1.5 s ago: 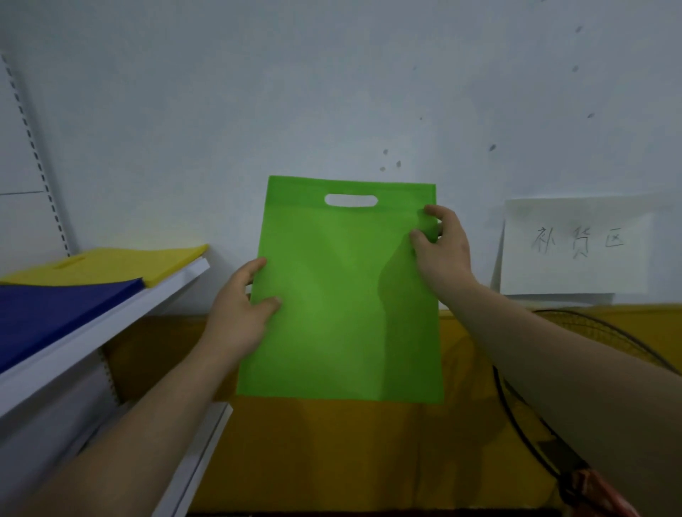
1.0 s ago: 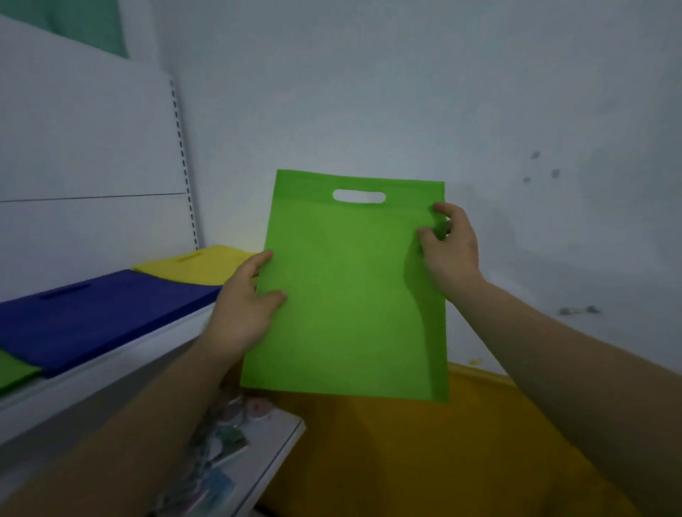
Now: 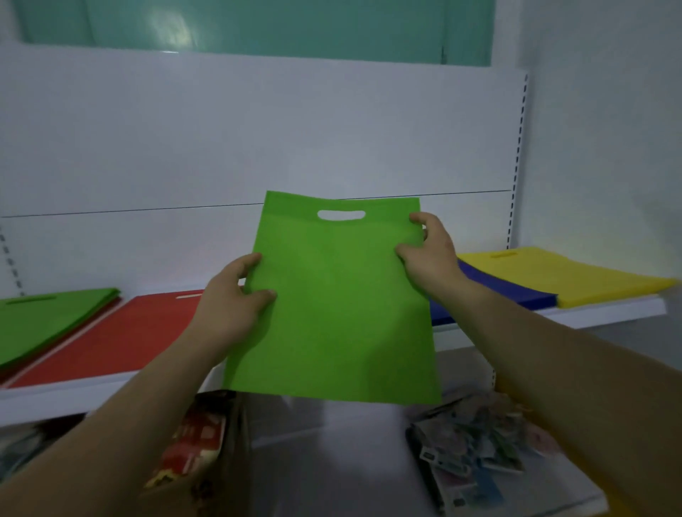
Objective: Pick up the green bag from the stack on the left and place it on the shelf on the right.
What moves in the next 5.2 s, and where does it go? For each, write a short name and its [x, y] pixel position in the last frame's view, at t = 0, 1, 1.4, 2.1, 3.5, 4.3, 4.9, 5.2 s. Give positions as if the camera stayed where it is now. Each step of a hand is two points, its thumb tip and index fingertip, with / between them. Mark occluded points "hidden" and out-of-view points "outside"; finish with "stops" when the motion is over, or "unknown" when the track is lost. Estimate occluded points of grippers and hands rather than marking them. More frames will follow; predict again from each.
green bag with cut-out handle: [338, 296] [319, 298] [322, 298] [267, 326] stops
green bag with cut-out handle: [43, 322] [43, 322] [43, 322] [43, 322] outside outside outside outside
left hand: [272, 290]/[261, 250] [297, 352]/[282, 311] [295, 347]/[276, 313] [229, 318]/[214, 297] outside outside outside outside
right hand: [403, 248]/[409, 214] [334, 295]/[345, 285] [338, 292]/[349, 288] [276, 281]/[281, 265] [58, 299]/[104, 296] [24, 252]/[39, 249] [6, 252]/[39, 211] [52, 250]/[83, 188]

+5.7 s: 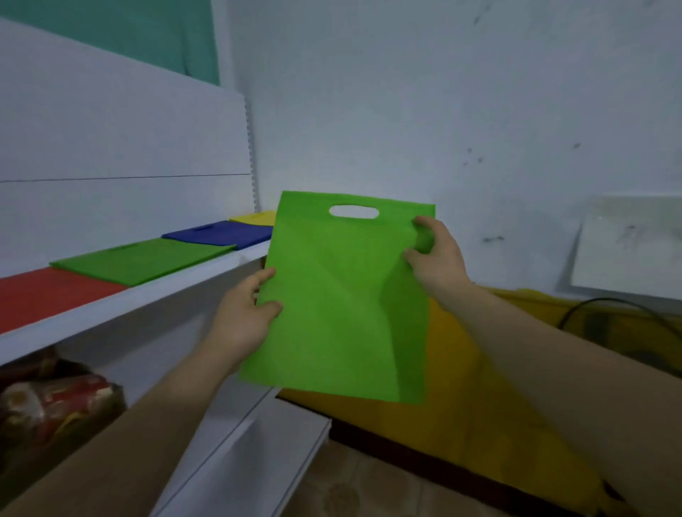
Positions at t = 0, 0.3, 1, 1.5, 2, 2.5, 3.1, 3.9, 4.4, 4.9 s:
green bag with cut-out handle: [343, 294] [412, 311] [402, 251] [347, 228] [253, 231] [155, 257] [146, 277] [129, 269] stops
left hand: [278, 305]/[273, 266] [359, 314]/[354, 278] [356, 252]/[356, 229] [315, 228]/[310, 209] [238, 229]/[227, 208] [141, 256]/[117, 232] [192, 271]/[145, 260] [166, 260]/[133, 251] [128, 263]/[85, 252] outside
right hand: [408, 251]/[413, 220] [479, 272]/[482, 243] [451, 220]/[456, 198] [383, 199]/[387, 182] [293, 197]/[292, 180] [201, 210]/[194, 192] [170, 249]/[167, 234] [164, 242]/[159, 234] [120, 240]/[108, 231] outside

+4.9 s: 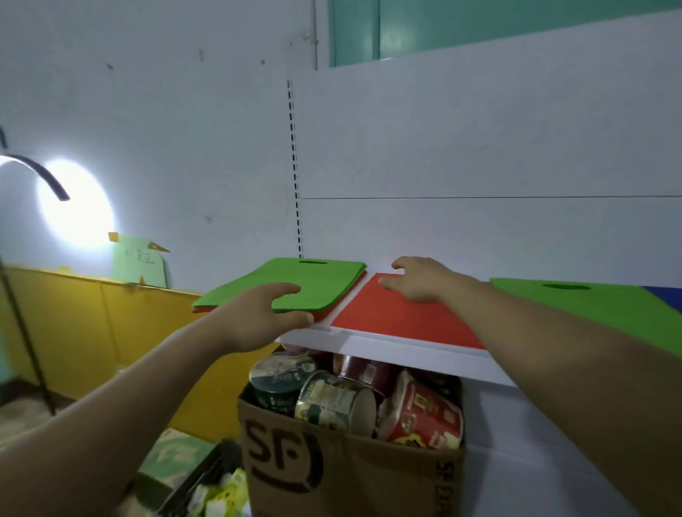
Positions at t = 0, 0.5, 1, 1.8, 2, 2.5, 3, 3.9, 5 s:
green bag with cut-out handle: [293, 281] [293, 281] [289, 296] [290, 269] [301, 265] [417, 310] hidden hidden [592, 312]
left hand: [314, 313]/[303, 280] [252, 295]/[248, 274] [253, 284]/[255, 270] [235, 259]/[241, 233] [241, 255]/[247, 228] [317, 289]/[332, 251] outside outside [548, 311]/[529, 269]
right hand: [377, 278]/[392, 262] [323, 275]/[343, 262] [326, 270]/[351, 273] [330, 227]/[350, 208] [345, 216]/[362, 192] [508, 289]/[534, 209] unknown

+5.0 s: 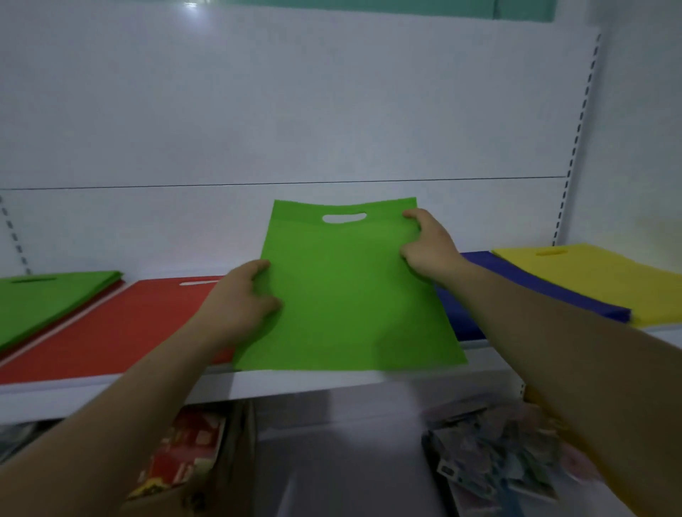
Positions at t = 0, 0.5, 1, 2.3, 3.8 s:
green bag with cut-out handle: [346, 286] [337, 305] [334, 304] [350, 284] [350, 284]
left hand: [279, 300]/[267, 258] [305, 359]/[290, 308] [295, 351]/[287, 311] outside outside
right hand: [410, 248]/[403, 212] [365, 283]/[368, 256] [358, 285]/[367, 281] [61, 298]/[105, 270] [42, 263]/[70, 261]

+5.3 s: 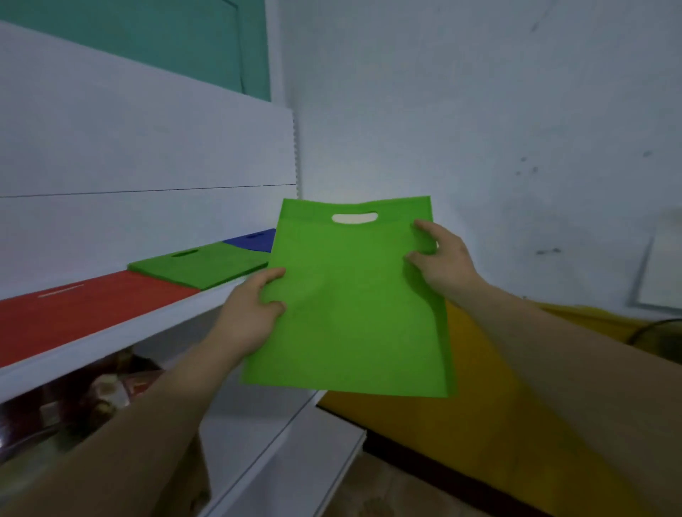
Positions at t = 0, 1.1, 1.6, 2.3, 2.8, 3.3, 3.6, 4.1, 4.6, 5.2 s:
green bag with cut-out handle: [352, 296] [428, 246] [386, 232] [244, 244] [208, 272] [214, 274] [211, 276] [192, 270] stops
left hand: [283, 303]/[286, 268] [388, 246]/[386, 224] [358, 232]/[352, 214] [229, 244]/[213, 224] [196, 266]/[173, 246] [258, 268]/[213, 267] [240, 278]/[211, 267] [214, 263]/[183, 255] [167, 287]/[121, 277] outside
right hand: [407, 255]/[414, 223] [471, 221]/[479, 201] [414, 209]/[417, 193] [275, 213]/[273, 197] [234, 235]/[228, 221] [228, 254]/[226, 249] [228, 254]/[228, 252] [206, 246]/[198, 236] [151, 260]/[139, 248] outside

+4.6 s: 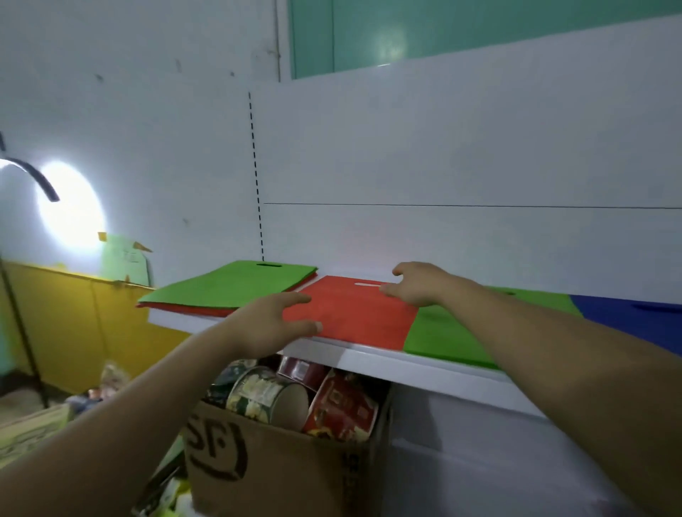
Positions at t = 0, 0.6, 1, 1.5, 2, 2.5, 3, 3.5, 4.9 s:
green bag with cut-out handle: [232, 284] [232, 284] [232, 284] [243, 295] [238, 277] [219, 276] [238, 314] outside outside
left hand: [323, 321]/[314, 290] [159, 312]/[168, 285] [176, 286]/[183, 268] [202, 280]/[206, 269] [199, 280]/[207, 262] [179, 262]/[190, 236] [206, 293]/[223, 253] outside/[365, 406] outside
right hand: [378, 284]/[394, 268] [255, 286]/[281, 271] [262, 273]/[287, 262] [283, 271]/[306, 276] [273, 239]/[286, 243] [269, 237]/[282, 216] [296, 260]/[318, 224] unknown

